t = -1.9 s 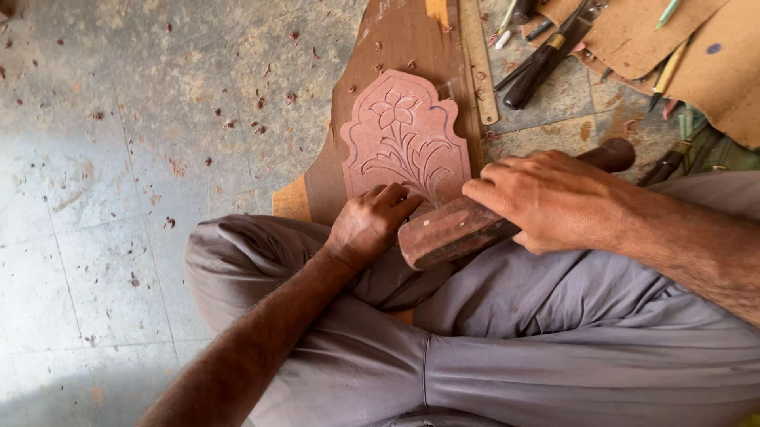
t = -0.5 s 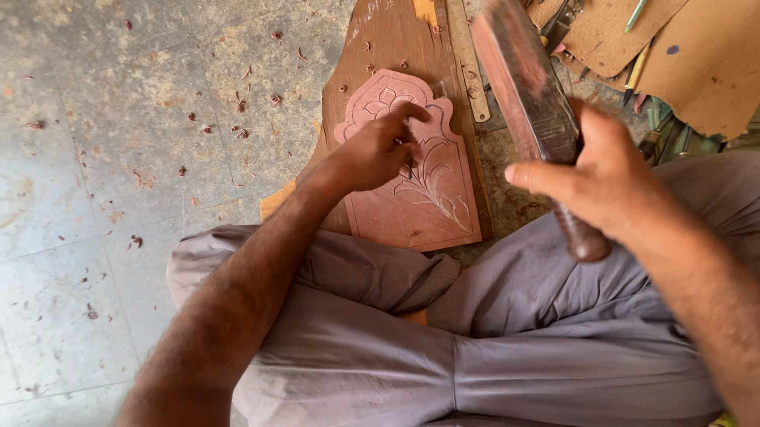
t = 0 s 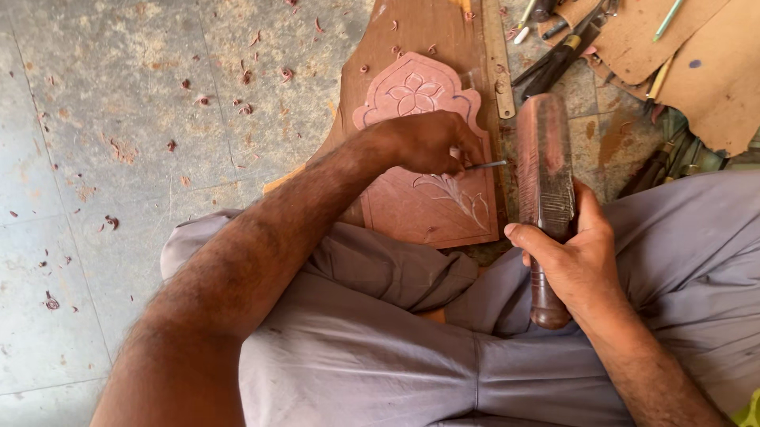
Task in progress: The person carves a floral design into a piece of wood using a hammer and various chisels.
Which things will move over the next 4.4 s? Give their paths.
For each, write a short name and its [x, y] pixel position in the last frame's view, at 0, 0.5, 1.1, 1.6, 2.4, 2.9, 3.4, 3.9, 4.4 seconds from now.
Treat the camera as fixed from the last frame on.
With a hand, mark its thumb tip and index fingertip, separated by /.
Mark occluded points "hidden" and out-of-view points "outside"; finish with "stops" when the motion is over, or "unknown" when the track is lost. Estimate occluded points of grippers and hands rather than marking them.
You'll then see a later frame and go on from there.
dark wooden mallet: [547, 202] [542, 204] [512, 205] [500, 205] [506, 197] [512, 195] [509, 197] [502, 200] [520, 199]
thin metal chisel: [481, 166] [476, 181] [469, 174] [470, 172] [470, 163] [467, 161] [466, 159] [420, 118] [453, 182]
left hand: [458, 174]/[476, 168] [456, 189]/[471, 188] [450, 183]/[463, 183] [450, 182]/[462, 184] [449, 169]/[459, 173] [445, 165]/[455, 171] [444, 168]/[454, 171] [400, 128]/[415, 136] [433, 176]/[434, 185]
right hand: [510, 230]/[534, 191] [498, 223]/[538, 181] [472, 228]/[533, 166] [469, 226]/[530, 162] [473, 220]/[532, 158] [473, 218]/[528, 156] [468, 220]/[524, 159] [466, 218]/[505, 158] [486, 216]/[514, 163]

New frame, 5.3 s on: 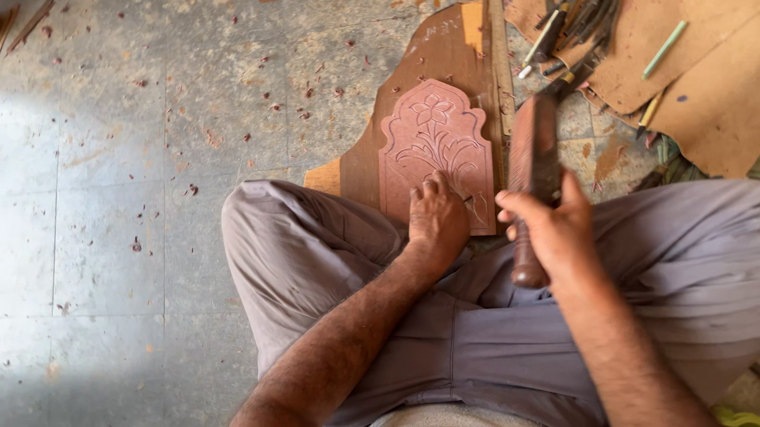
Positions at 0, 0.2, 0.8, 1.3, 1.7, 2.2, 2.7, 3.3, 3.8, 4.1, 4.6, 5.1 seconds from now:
dark wooden mallet: [534, 184] [559, 116] [504, 110] [486, 120] [486, 122] [486, 113] [486, 114] [542, 62] [538, 65] [532, 75] [523, 78] [524, 90]
thin metal chisel: [464, 199] [462, 192] [428, 159] [401, 133] [361, 30] [401, 20] [415, 21] [463, 23] [458, 10] [452, 0] outside [382, 35]
left hand: [454, 212]/[443, 199] [444, 203]/[438, 188] [396, 141]/[400, 156] [390, 111]/[402, 119] [362, 34]/[374, 46] [397, 25]/[401, 27] [405, 20]/[407, 21] [458, 22]/[459, 44] [448, 12]/[449, 31] [462, 2]/[460, 7] outside/[430, 9] [378, 38]/[381, 61]
right hand: [505, 192]/[528, 165] [523, 144]/[551, 106] [488, 136]/[500, 114] [479, 146]/[497, 112] [480, 145]/[512, 98] [481, 142]/[511, 96] [479, 143]/[513, 93] [516, 95]/[539, 64] [514, 89]/[532, 68] [508, 98]/[526, 78] [503, 104]/[520, 82] [505, 111]/[517, 91]

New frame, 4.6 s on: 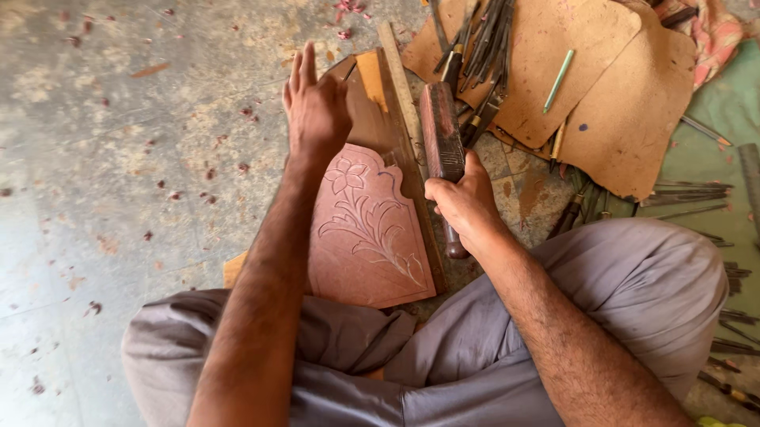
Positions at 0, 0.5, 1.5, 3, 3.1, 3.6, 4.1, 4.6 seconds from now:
dark wooden mallet: [445, 164] [449, 176] [438, 203] [416, 224] stops
thin metal chisel: [347, 76] [293, 139] hidden hidden hidden [276, 199] [283, 192] [290, 203]
left hand: [335, 87]/[340, 100] [288, 144]/[299, 162] [286, 216]/[288, 225] [282, 221]/[279, 230] [266, 208]/[267, 213] [283, 211]/[276, 207] [280, 208]/[277, 212] [288, 217]/[288, 208]
right hand: [431, 194]/[443, 165] [435, 200]/[443, 176] [421, 224]/[428, 213] [406, 255]/[408, 233] [406, 252]/[416, 231] stops

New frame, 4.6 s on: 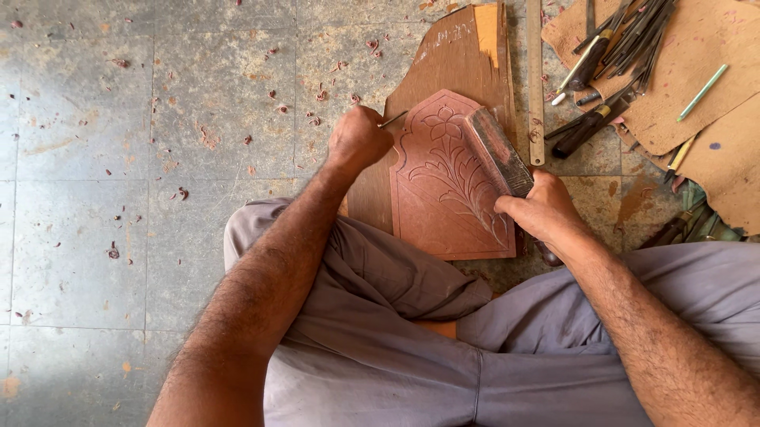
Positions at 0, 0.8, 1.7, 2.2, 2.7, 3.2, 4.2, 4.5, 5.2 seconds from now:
thin metal chisel: [389, 121] [413, 137] [391, 95] [382, 93] [387, 101] [385, 114] [366, 112] [370, 114] [378, 120]
flat brown wood strip: hidden hidden hidden [385, 137] [387, 132] [387, 118] [324, 59] [304, 40] [298, 44]
left hand: [384, 135]/[384, 126] [397, 148]/[393, 137] [400, 109]/[383, 116] [384, 114]/[378, 114] [389, 132]/[383, 120] [388, 157]/[383, 128] [358, 118]/[368, 115] [351, 126]/[340, 107] [380, 144]/[373, 131]

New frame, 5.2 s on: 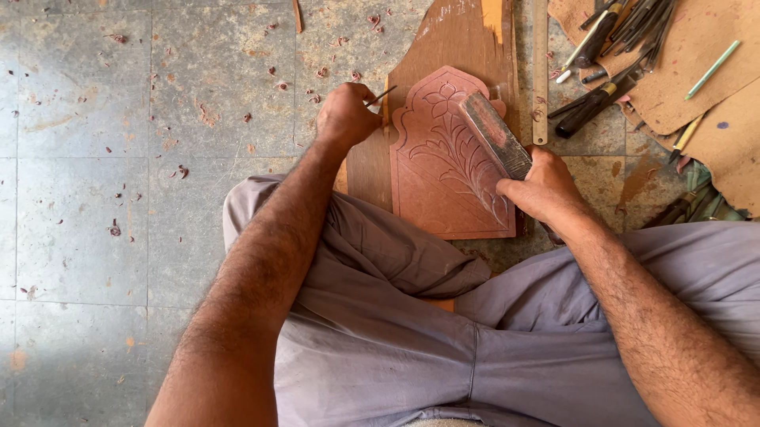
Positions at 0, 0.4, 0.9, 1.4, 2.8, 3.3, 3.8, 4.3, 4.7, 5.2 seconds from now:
thin metal chisel: [380, 96] [392, 99] [385, 95] [385, 89] [384, 85] [343, 81] [392, 90] [355, 80] [325, 72] hidden
thin wood splinter: hidden hidden hidden hidden [385, 121] [353, 114] [318, 105] stops
left hand: [382, 121]/[375, 108] [381, 111]/[378, 106] [383, 127]/[375, 108] [384, 115]/[375, 101] [387, 97]/[375, 112] [341, 101]/[336, 108] [384, 110]/[391, 102] [346, 112]/[321, 108] [331, 88]/[321, 92] [243, 35]/[260, 65]

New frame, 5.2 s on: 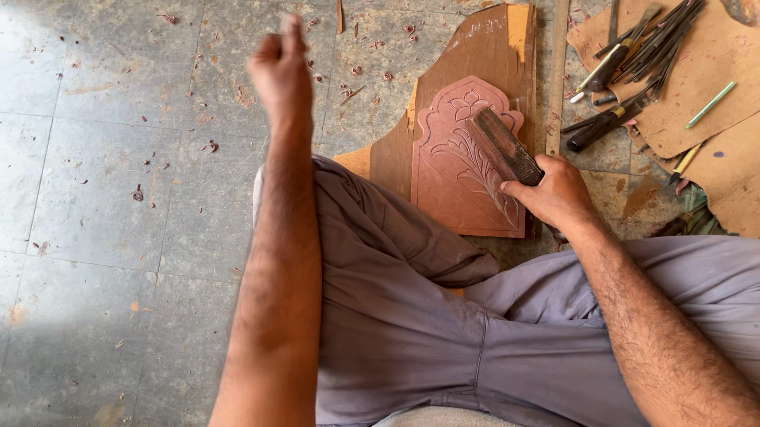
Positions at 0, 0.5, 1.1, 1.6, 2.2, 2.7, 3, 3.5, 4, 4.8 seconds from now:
dark wooden mallet: [524, 170] [531, 174] [519, 172] [526, 173] [530, 168] [559, 140] [563, 150] [555, 152] [613, 128] [575, 169]
thin metal chisel: hidden hidden hidden hidden [436, 135] [431, 120] [446, 141] [441, 143] [435, 146] [419, 140]
left hand: [292, 20]/[303, 51] [320, 197]/[341, 208] [431, 239]/[424, 251] [419, 226]/[410, 238] [455, 146]/[449, 156] [435, 145]/[420, 148] [450, 151]/[429, 164] [449, 178]/[441, 184] [444, 155]/[438, 178] [430, 149]/[431, 171]
right hand: [505, 189]/[528, 179] [511, 194]/[534, 179] [505, 194]/[530, 177] [508, 195]/[536, 174] [515, 195]/[538, 164] [547, 169]/[566, 158] [558, 174]/[565, 167] [535, 170]/[555, 159] [584, 143]/[600, 139] [549, 179]/[559, 183]

